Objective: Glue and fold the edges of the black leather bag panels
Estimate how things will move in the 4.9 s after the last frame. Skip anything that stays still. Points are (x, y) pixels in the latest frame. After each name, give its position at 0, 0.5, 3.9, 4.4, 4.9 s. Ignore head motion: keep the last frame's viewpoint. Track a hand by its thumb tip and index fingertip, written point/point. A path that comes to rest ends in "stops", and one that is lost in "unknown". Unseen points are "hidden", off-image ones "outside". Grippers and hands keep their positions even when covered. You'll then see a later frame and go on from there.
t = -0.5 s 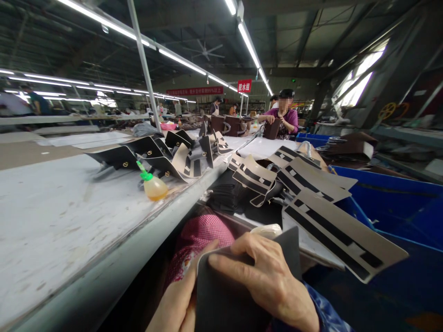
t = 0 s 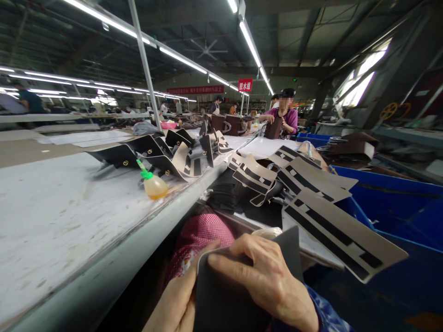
black leather lining panel: (239, 293) (234, 295) (224, 268) (227, 259) (233, 269)
beige-backed bag panel with black strips: (232, 247) (232, 249) (234, 236) (240, 229) (232, 237)
right hand: (227, 263)/(209, 255) (220, 269)/(201, 260) (249, 247)/(250, 243) (273, 235)/(266, 244) (278, 231)/(281, 243)

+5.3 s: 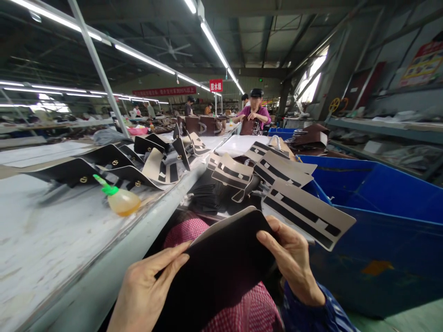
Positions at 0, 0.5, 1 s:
black leather lining panel: (215, 272) (221, 263) (225, 266)
left hand: (188, 256)/(192, 244) (202, 258)/(208, 248) (205, 251)/(212, 236)
right hand: (257, 231)/(261, 244) (249, 220)/(257, 231) (251, 223)/(262, 235)

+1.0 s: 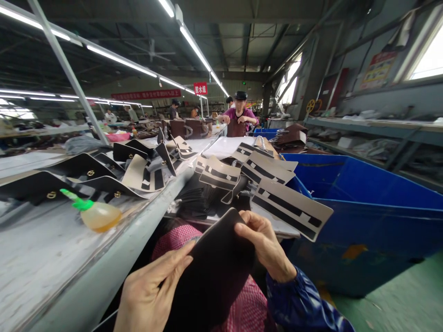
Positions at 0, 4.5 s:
black leather lining panel: (211, 272) (187, 259)
beige-backed bag panel with black strips: (211, 232) (187, 277)
left hand: (190, 259)/(197, 243) (144, 264)/(160, 236)
right hand: (235, 225)/(248, 235) (205, 234)/(213, 238)

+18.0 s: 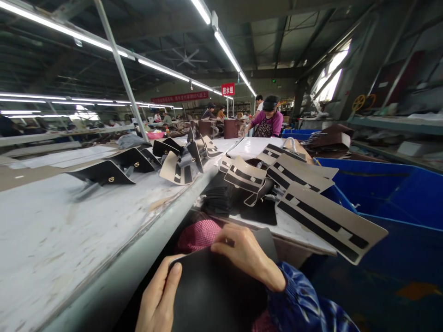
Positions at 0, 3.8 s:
black leather lining panel: (218, 290) (239, 260)
left hand: (183, 258)/(187, 256) (195, 256)/(208, 238)
right hand: (212, 246)/(214, 248) (270, 203)/(276, 216)

